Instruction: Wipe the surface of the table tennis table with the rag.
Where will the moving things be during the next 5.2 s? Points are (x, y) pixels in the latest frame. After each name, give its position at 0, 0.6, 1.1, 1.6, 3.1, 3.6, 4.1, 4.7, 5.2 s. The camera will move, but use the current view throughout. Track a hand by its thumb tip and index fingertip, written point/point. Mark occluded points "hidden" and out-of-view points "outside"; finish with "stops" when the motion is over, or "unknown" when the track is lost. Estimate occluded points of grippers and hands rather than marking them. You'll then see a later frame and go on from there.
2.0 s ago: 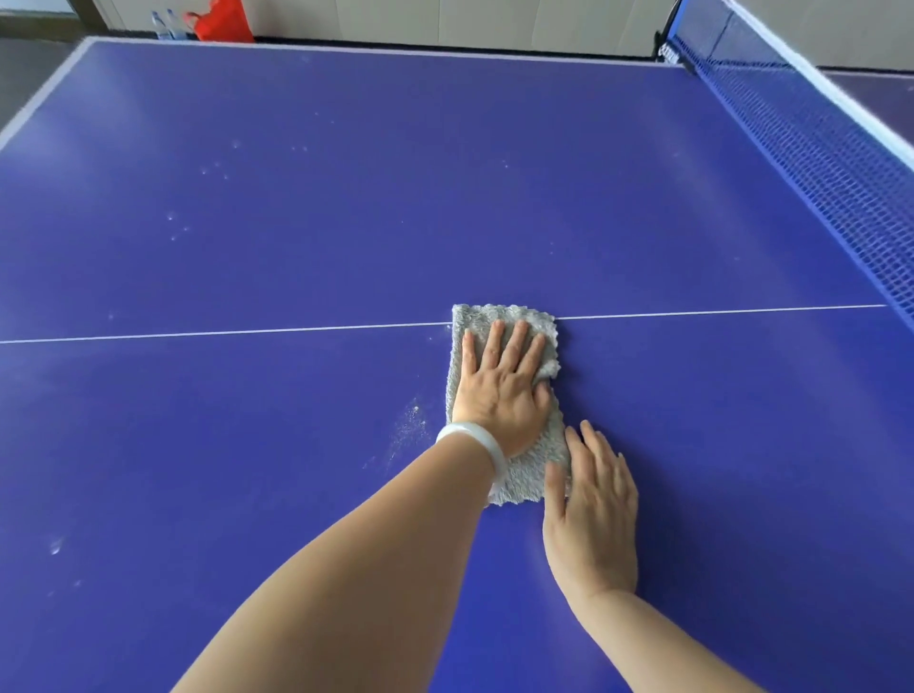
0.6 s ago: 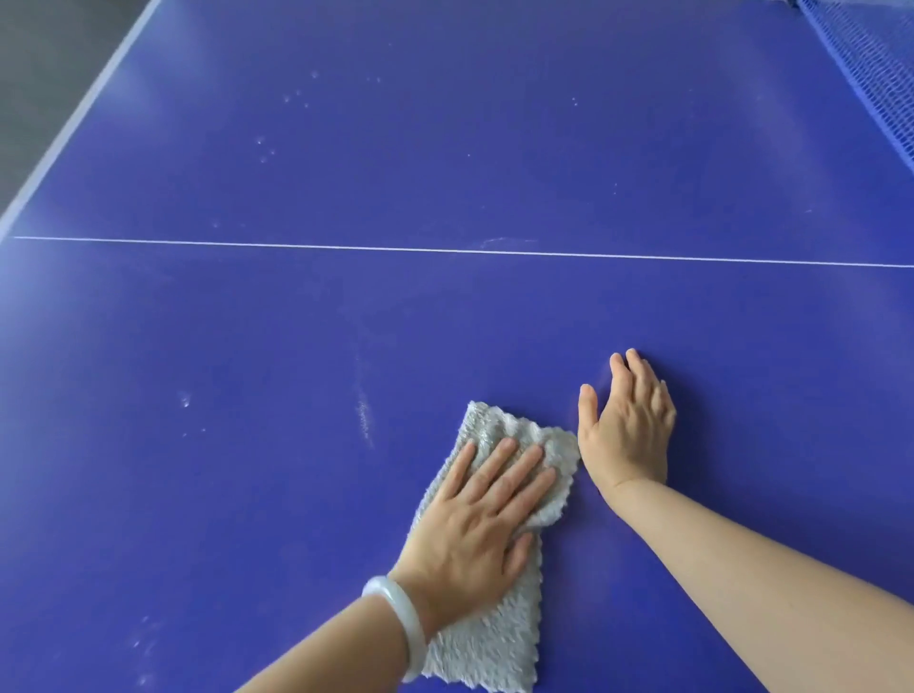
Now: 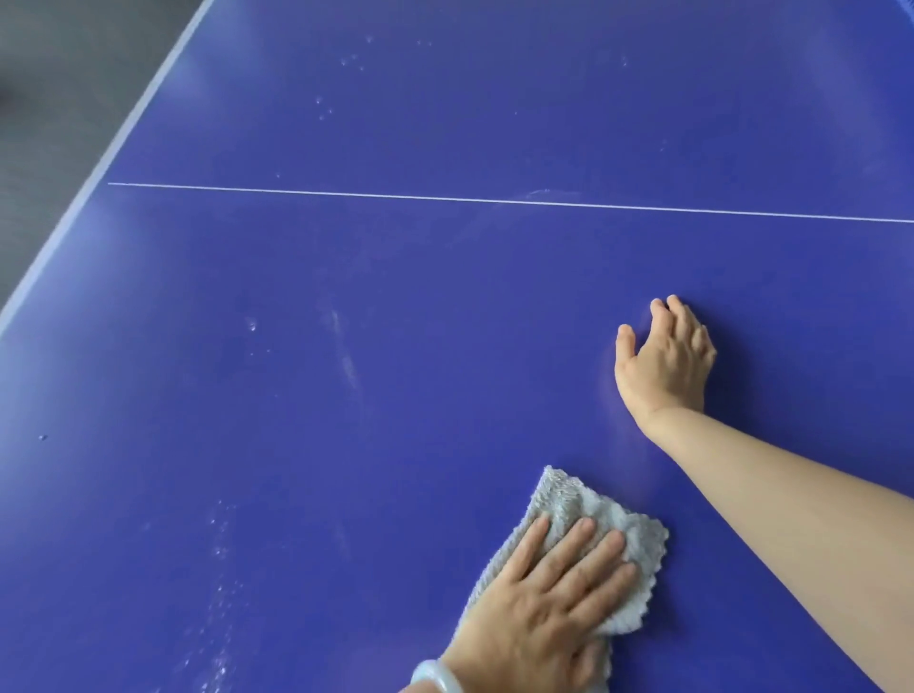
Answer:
gray cleaning rag: (550, 607) (410, 500) (399, 498) (429, 374) (290, 358) (285, 492) (273, 617) (244, 680) outside
left hand: (587, 631)/(616, 557) (443, 462)/(433, 398) (191, 501)/(197, 442) (135, 465)/(142, 418) (145, 468)/(148, 423) (141, 470)/(144, 424) (140, 465)/(145, 419) (103, 495)/(136, 447) outside
right hand: (629, 329)/(659, 306) (571, 409)/(562, 371) (359, 484)/(381, 419) (420, 355)/(428, 322) (268, 348)/(237, 323) (260, 472)/(217, 449) (246, 594)/(201, 553) (240, 636)/(191, 596) (216, 661)/(187, 600)

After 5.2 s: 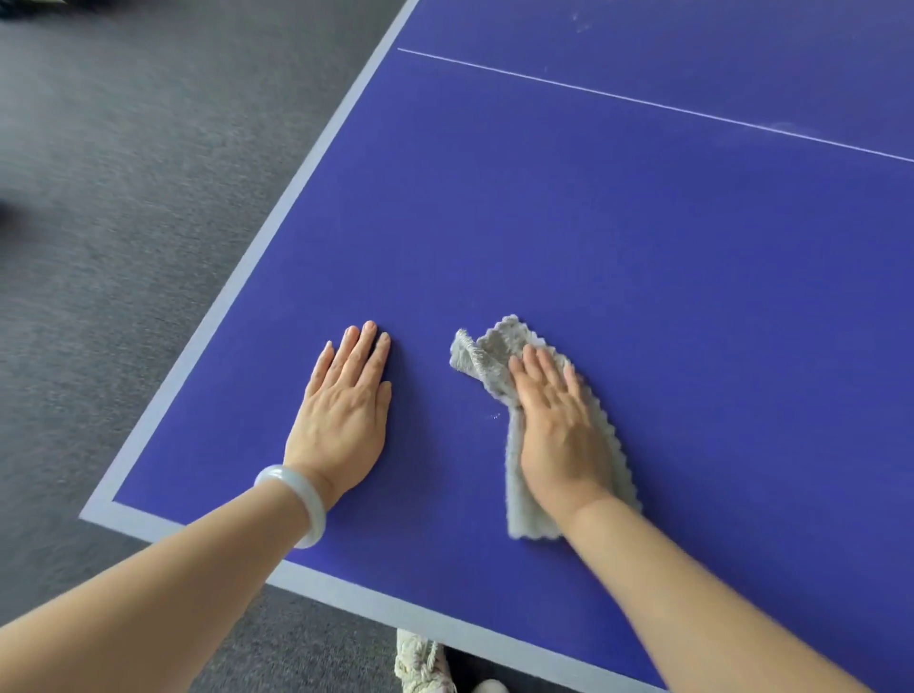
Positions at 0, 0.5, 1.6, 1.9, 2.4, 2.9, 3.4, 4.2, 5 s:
gray cleaning rag: (551, 430) (512, 502) (658, 565) (577, 542) (409, 513) (407, 458) (304, 467) (165, 395) (295, 376)
left hand: (379, 378)/(376, 330) (378, 377)/(379, 330) (375, 376)/(375, 333) (373, 376)/(374, 330) (372, 374)/(375, 328) (265, 360)/(283, 315) (184, 353)/(206, 306) (199, 373)/(207, 327) (343, 373)/(351, 327)
right hand: (540, 405)/(518, 357) (493, 473)/(488, 418) (656, 546)/(657, 482) (571, 508)/(566, 451) (399, 490)/(413, 434) (410, 434)/(438, 391) (455, 356)/(484, 333) (406, 363)/(434, 322) (413, 352)/(432, 318)

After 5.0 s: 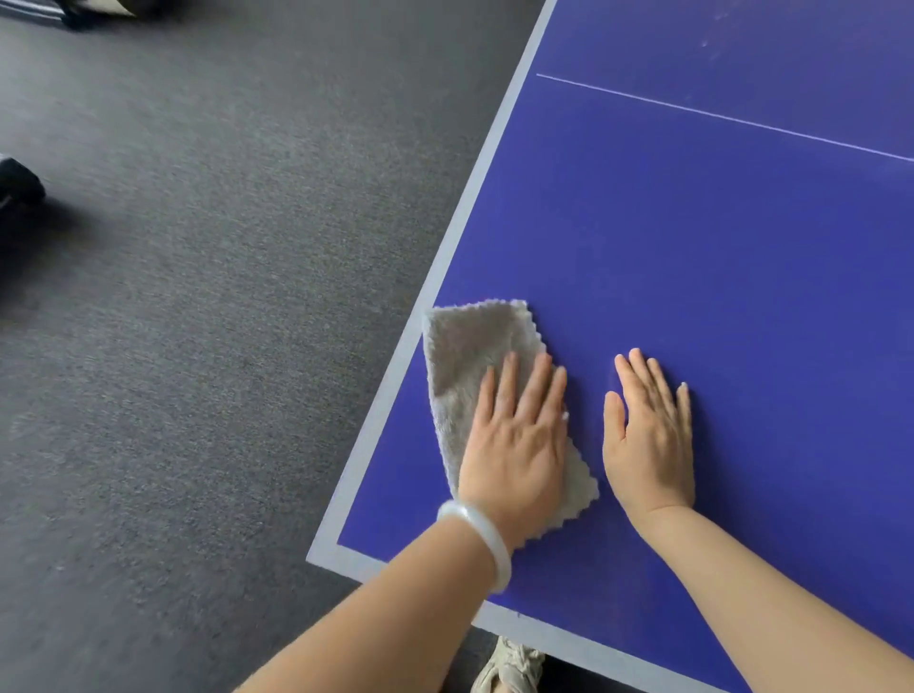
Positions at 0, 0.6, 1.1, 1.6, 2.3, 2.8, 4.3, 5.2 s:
gray cleaning rag: (503, 419) (571, 317) (585, 323) (559, 226) (528, 203) (533, 302) (570, 289) (529, 151)
left hand: (556, 417)/(553, 368) (629, 311)/(616, 268) (434, 248)/(437, 270) (414, 266)/(432, 277) (417, 269)/(431, 279) (420, 261)/(433, 279) (437, 210)/(435, 217) (446, 196)/(447, 222)
right hand: (614, 396)/(625, 359) (640, 389)/(643, 357) (604, 335)/(619, 301) (513, 195)/(507, 159) (485, 177)/(470, 156) (495, 269)/(493, 235) (536, 265)/(524, 251) (497, 121)/(503, 94)

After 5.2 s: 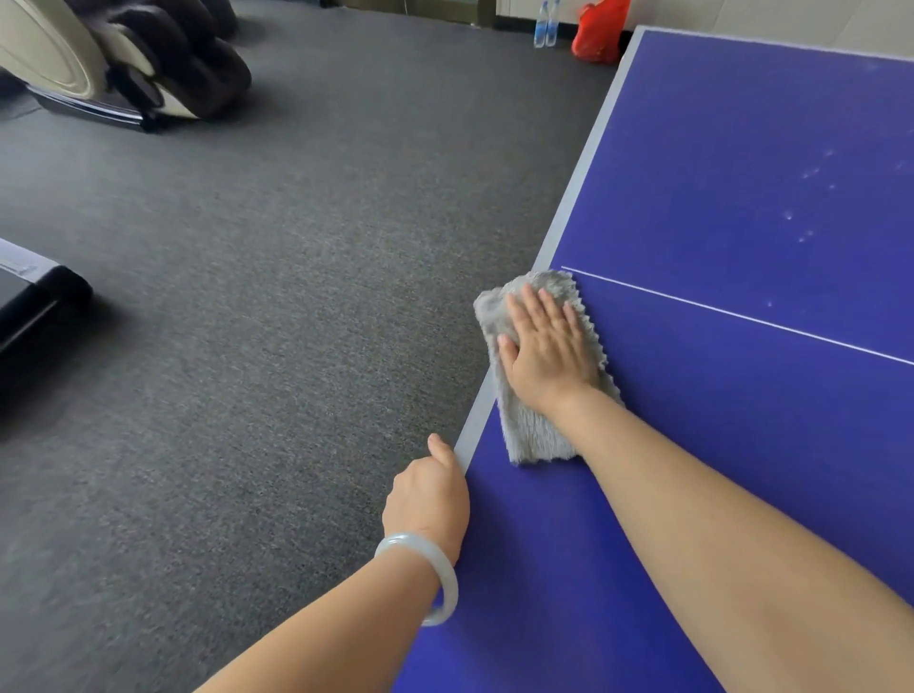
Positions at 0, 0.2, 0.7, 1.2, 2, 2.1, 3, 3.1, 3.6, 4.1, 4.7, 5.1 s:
gray cleaning rag: (547, 367) (553, 342) (753, 574) outside outside outside outside outside outside outside outside outside
left hand: (428, 444)/(435, 455) (425, 459)/(425, 443) (440, 439)/(454, 458) (627, 602)/(603, 520) outside/(707, 600) outside/(714, 605) outside/(709, 597) outside/(712, 596) outside/(714, 596) (720, 677)/(714, 598) outside outside
right hand: (504, 334)/(516, 292) (514, 309)/(532, 271) (727, 510)/(779, 480) outside/(850, 618) outside outside/(763, 652) outside outside outside outside outside outside

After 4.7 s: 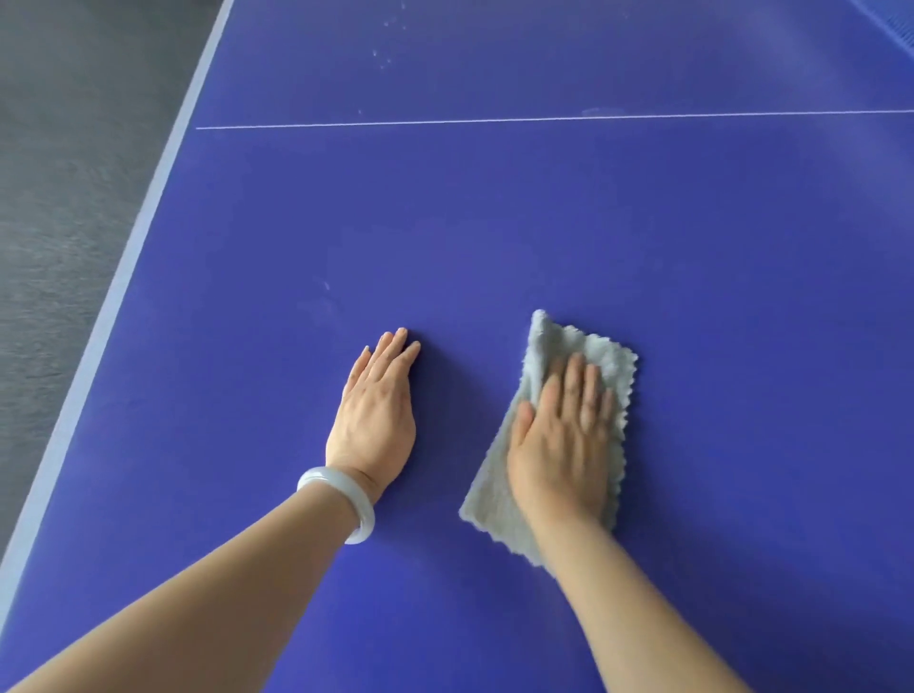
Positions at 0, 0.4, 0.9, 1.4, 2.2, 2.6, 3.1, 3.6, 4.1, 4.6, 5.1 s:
gray cleaning rag: (557, 443) (643, 492) (510, 520) (823, 440) (780, 321) (848, 280) (775, 254) (781, 252) (626, 173) (600, 167) (707, 213)
left hand: (389, 378)/(408, 339) (388, 381)/(407, 344) (408, 383)/(409, 346) (600, 383)/(602, 350) (656, 312)/(637, 275) (647, 312)/(631, 277) (642, 319)/(629, 287) (642, 221)/(620, 192) (637, 226)/(613, 193) stops
right hand: (536, 405)/(566, 375) (609, 460)/(622, 413) (468, 490)/(471, 434) (794, 395)/(819, 360) (759, 291)/(772, 264) (829, 247)/(850, 227) (747, 224)/(762, 197) (751, 223)/(750, 196) (598, 159)/(587, 133) (579, 155)/(564, 126) (690, 186)/(704, 171)

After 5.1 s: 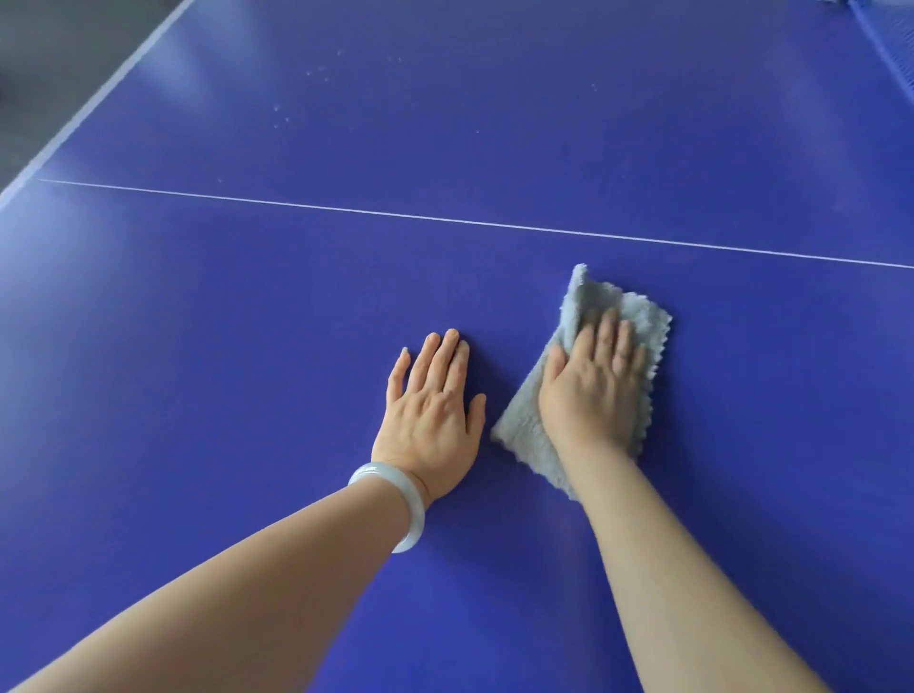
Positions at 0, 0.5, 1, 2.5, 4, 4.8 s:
gray cleaning rag: (587, 383) (789, 538) (910, 599) (815, 397) outside outside
left hand: (473, 392)/(457, 342) (465, 388)/(459, 342) (455, 398)/(456, 365) (725, 443)/(708, 388) (680, 649)/(659, 566) (621, 669)/(628, 578)
right hand: (565, 347)/(600, 323) (781, 483)/(835, 470) (888, 540)/outside (781, 375)/(764, 331) outside outside

